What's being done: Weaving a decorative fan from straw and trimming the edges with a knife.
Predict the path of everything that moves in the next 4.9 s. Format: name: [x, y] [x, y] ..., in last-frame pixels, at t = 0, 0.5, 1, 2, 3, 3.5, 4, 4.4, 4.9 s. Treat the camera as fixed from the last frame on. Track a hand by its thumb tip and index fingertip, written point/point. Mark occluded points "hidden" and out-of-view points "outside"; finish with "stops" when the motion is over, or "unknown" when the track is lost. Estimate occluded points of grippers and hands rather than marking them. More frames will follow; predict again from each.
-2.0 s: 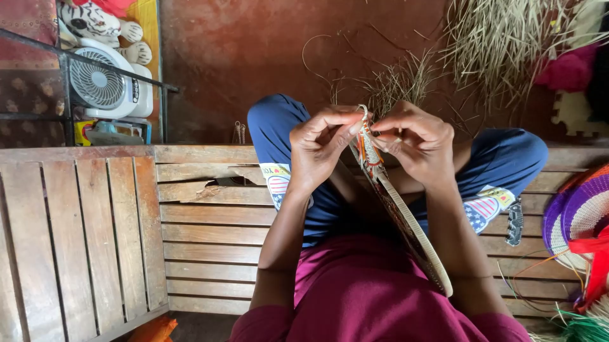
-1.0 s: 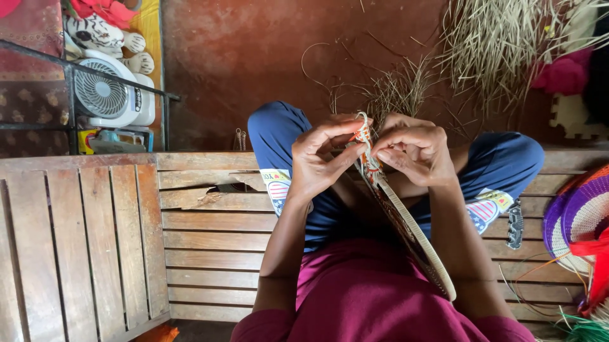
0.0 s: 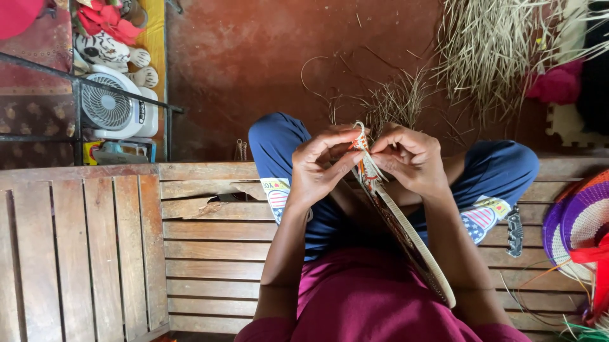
round woven straw fan with braided handle: [401, 228] [401, 229] [393, 226] [399, 227] [408, 230] [414, 231] [418, 234] [411, 227] [400, 223]
left hand: [361, 157]/[357, 134] [357, 153]/[358, 133] [335, 141]/[336, 139] [357, 148]/[356, 132] [371, 157]/[368, 137] [377, 156]/[376, 134] [382, 159]/[381, 138] [375, 150]/[371, 129] [362, 141]/[355, 120]
right hand: [369, 158]/[371, 152] [366, 150]/[365, 149] [356, 161]/[361, 166] [369, 159]/[375, 165] [378, 155]/[385, 161] [379, 146]/[386, 139] [393, 129]/[395, 140] [404, 136]/[406, 144] [387, 140]/[370, 125]

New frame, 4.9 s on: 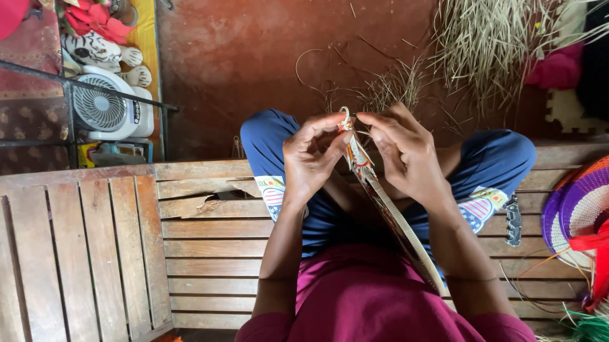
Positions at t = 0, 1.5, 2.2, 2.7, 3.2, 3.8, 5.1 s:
left hand: [353, 136]/[345, 115] [351, 136]/[348, 121] [346, 133]/[347, 120] [345, 136]/[347, 122] [343, 135]/[344, 123] [346, 134]/[343, 124] [357, 135]/[359, 123]
right hand: [377, 135]/[359, 120] [364, 129]/[358, 126] [365, 125]/[358, 128] [363, 133]/[363, 133] [354, 142]/[357, 144] [351, 150]/[356, 155] [370, 138]/[370, 140]

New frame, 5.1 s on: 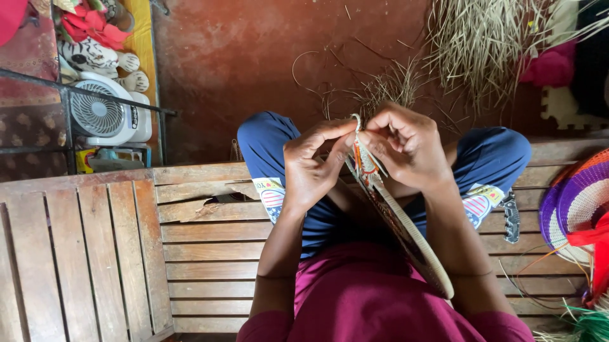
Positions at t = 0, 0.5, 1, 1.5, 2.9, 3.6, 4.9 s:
round woven straw fan with braided handle: [396, 219] [412, 217] [424, 219] [419, 191] [384, 176] [405, 175] [404, 173]
left hand: [352, 134]/[354, 122] [377, 131]/[383, 112] [409, 139]/[395, 116] [419, 89]/[426, 70] [357, 86]/[362, 81] [403, 77]/[407, 69] [387, 87]/[393, 78]
right hand: [365, 137]/[365, 139] [397, 121]/[388, 122] [422, 75]/[413, 92] [448, 88]/[434, 74] [380, 107]/[367, 92] [412, 103]/[407, 87] [392, 107]/[396, 102]

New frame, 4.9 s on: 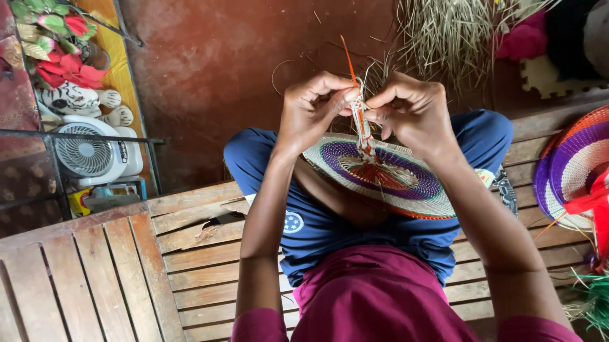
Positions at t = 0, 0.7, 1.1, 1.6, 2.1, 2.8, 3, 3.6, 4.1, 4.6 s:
round woven straw fan with braided handle: [384, 176] [385, 176] [383, 176] [382, 178] [385, 179] [394, 181] [404, 178] [407, 169] [396, 176] [389, 179]
small pale wooden pick: hidden hidden hidden hidden hidden hidden hidden [481, 142] [469, 133] [425, 126]
left hand: [353, 95]/[358, 85] [360, 109]/[359, 111] [351, 117]/[344, 108] [345, 96]/[339, 91] [350, 106]/[345, 101] [356, 110]/[351, 106] [358, 105]/[356, 102] [368, 84]/[362, 84] [355, 95]/[354, 92] [354, 88]/[347, 85]
right hand: [363, 113]/[365, 108] [362, 109]/[358, 106] [359, 108]/[357, 106] [372, 105]/[361, 119] [371, 126]/[361, 134] [370, 126]/[357, 129] [383, 121]/[374, 130] [495, 152]/[489, 152] [476, 139]/[477, 139] [433, 136]/[433, 133]

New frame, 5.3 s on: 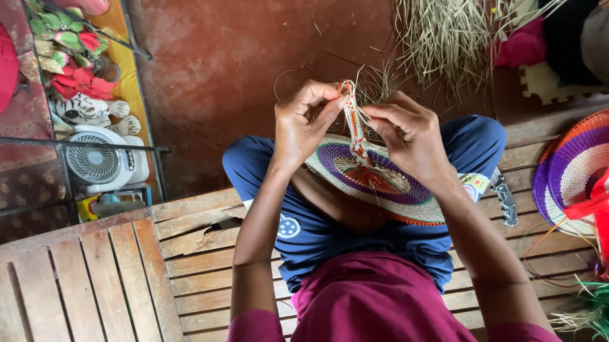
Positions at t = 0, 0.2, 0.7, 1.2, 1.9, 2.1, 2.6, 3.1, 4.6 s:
small pale wooden pick: [363, 112] [360, 111] [358, 113] [355, 113] [345, 109] [343, 107] [347, 108] [348, 113] [353, 113]
left hand: [348, 98]/[343, 97] [345, 100]/[340, 97] [344, 102]/[339, 99] [342, 102]/[338, 99] [330, 106]/[326, 102] [330, 102]/[327, 98] [336, 104]/[331, 100] stops
right hand: [371, 118]/[362, 112] [366, 115]/[357, 107] [365, 118]/[355, 109] [366, 116]/[351, 108] [376, 106]/[349, 112] [368, 102]/[347, 114] [365, 102]/[353, 116] [363, 112]/[352, 120] [389, 119]/[360, 121]

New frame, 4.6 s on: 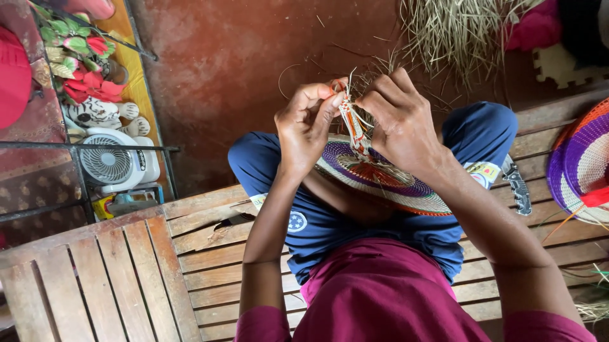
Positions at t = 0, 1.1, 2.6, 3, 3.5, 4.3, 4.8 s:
small pale wooden pick: [354, 104] [352, 110] [353, 113] [355, 115] [354, 115] [369, 87] hidden
left hand: [337, 97]/[332, 94] [337, 101]/[333, 96] [339, 106]/[336, 103] [344, 101]/[341, 99] [347, 99]/[341, 97] [349, 105]/[346, 103] [353, 107]/[354, 104]
right hand: [391, 109]/[361, 112] [361, 106]/[352, 113] [377, 109]/[361, 125] [369, 110]/[362, 122] [364, 114]/[357, 118] [353, 123]/[360, 113] [367, 132]/[365, 135]

